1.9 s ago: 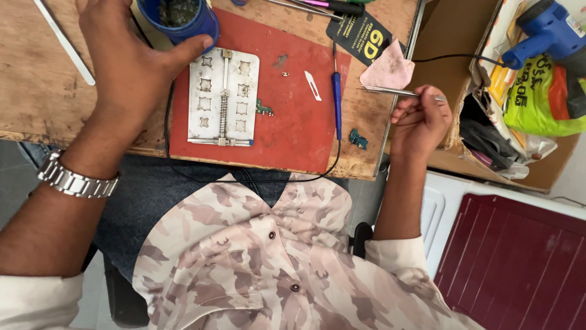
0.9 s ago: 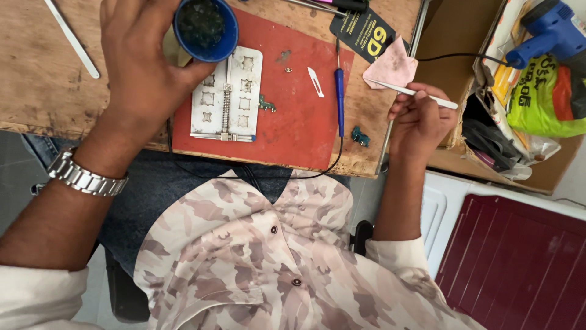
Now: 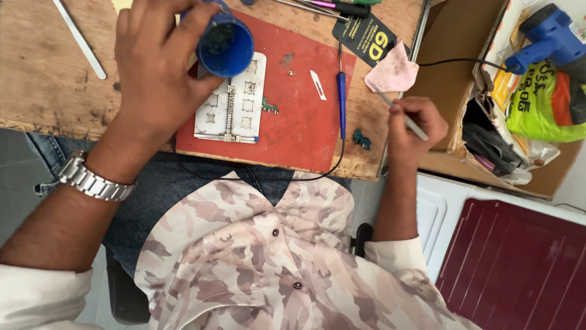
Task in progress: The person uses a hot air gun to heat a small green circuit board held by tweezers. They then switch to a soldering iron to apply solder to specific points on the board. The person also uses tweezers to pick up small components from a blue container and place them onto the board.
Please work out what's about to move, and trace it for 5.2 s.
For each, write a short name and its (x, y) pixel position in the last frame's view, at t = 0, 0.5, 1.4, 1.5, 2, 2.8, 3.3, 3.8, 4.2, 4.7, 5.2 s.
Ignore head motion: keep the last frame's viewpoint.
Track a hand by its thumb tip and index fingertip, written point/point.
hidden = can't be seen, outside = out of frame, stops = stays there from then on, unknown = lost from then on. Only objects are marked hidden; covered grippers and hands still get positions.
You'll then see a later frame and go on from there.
blue cylindrical container: (222, 44) (234, 58) (206, 38) (205, 36) (216, 46) (224, 48) (227, 60) (229, 65) stops
flat silver tweezers: (401, 114) (303, 142) (389, 86) (377, 81) (374, 80) (369, 79) stops
pointed steel tweezers: (311, 9) (311, 9) (311, 9) (311, 9) (316, 12) (353, 130) (306, 131) (272, 105) (279, 103) (276, 102) (267, 102)
left hand: (214, 71)/(211, 21) (219, 82)/(238, 48) (209, 74)/(190, 20) (210, 74)/(190, 19) (215, 71)/(200, 22) (216, 77)/(203, 37) (218, 81)/(217, 36) (228, 89)/(227, 44) (227, 85)/(224, 43) stops
right hand: (399, 104)/(401, 104) (306, 137)/(310, 132) (386, 92)/(390, 78) (380, 93)/(385, 81) (330, 27)/(332, 14) (351, 127)/(350, 119) (297, 131)/(304, 129) (258, 99)/(262, 102) (280, 96)/(281, 101) (281, 102)/(281, 102) (256, 97)/(256, 94)

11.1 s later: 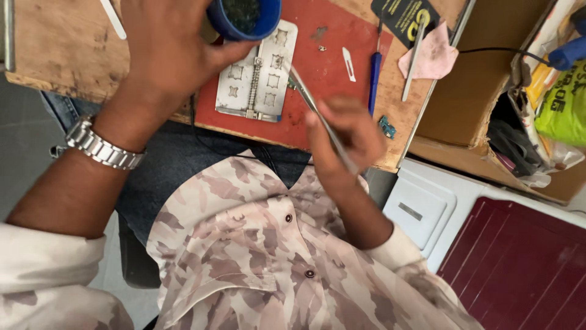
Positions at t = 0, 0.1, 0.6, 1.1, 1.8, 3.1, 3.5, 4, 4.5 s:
blue cylindrical container: (244, 16) (247, 14) outside hidden hidden hidden hidden hidden hidden
flat silver tweezers: (413, 62) (413, 62) (427, 55) (436, 51) (314, 128) (263, 66) (217, 63) (238, 43) (244, 48)
pointed steel tweezers: (319, 115) (316, 71) hidden hidden hidden hidden hidden hidden hidden
blue-handled soldering iron: (374, 77) (374, 77) (374, 77) (374, 77) (374, 77) (374, 77) (389, 84) (390, 116) (354, 117)
left hand: (245, 48)/outside (246, 52)/outside (247, 31)/outside outside (319, 118)/(308, 138) (253, 53)/(249, 49) (228, 6)/(234, 22) (243, 17)/outside (256, 38)/(229, 6)
right hand: (310, 110)/(319, 112) (300, 61)/(312, 69) (406, 5)/outside (426, 74)/(445, 53) (318, 137)/(317, 134) (446, 105)/(452, 96) (383, 95)/(384, 80) (415, 119)/(401, 105) (352, 112)/(357, 118)

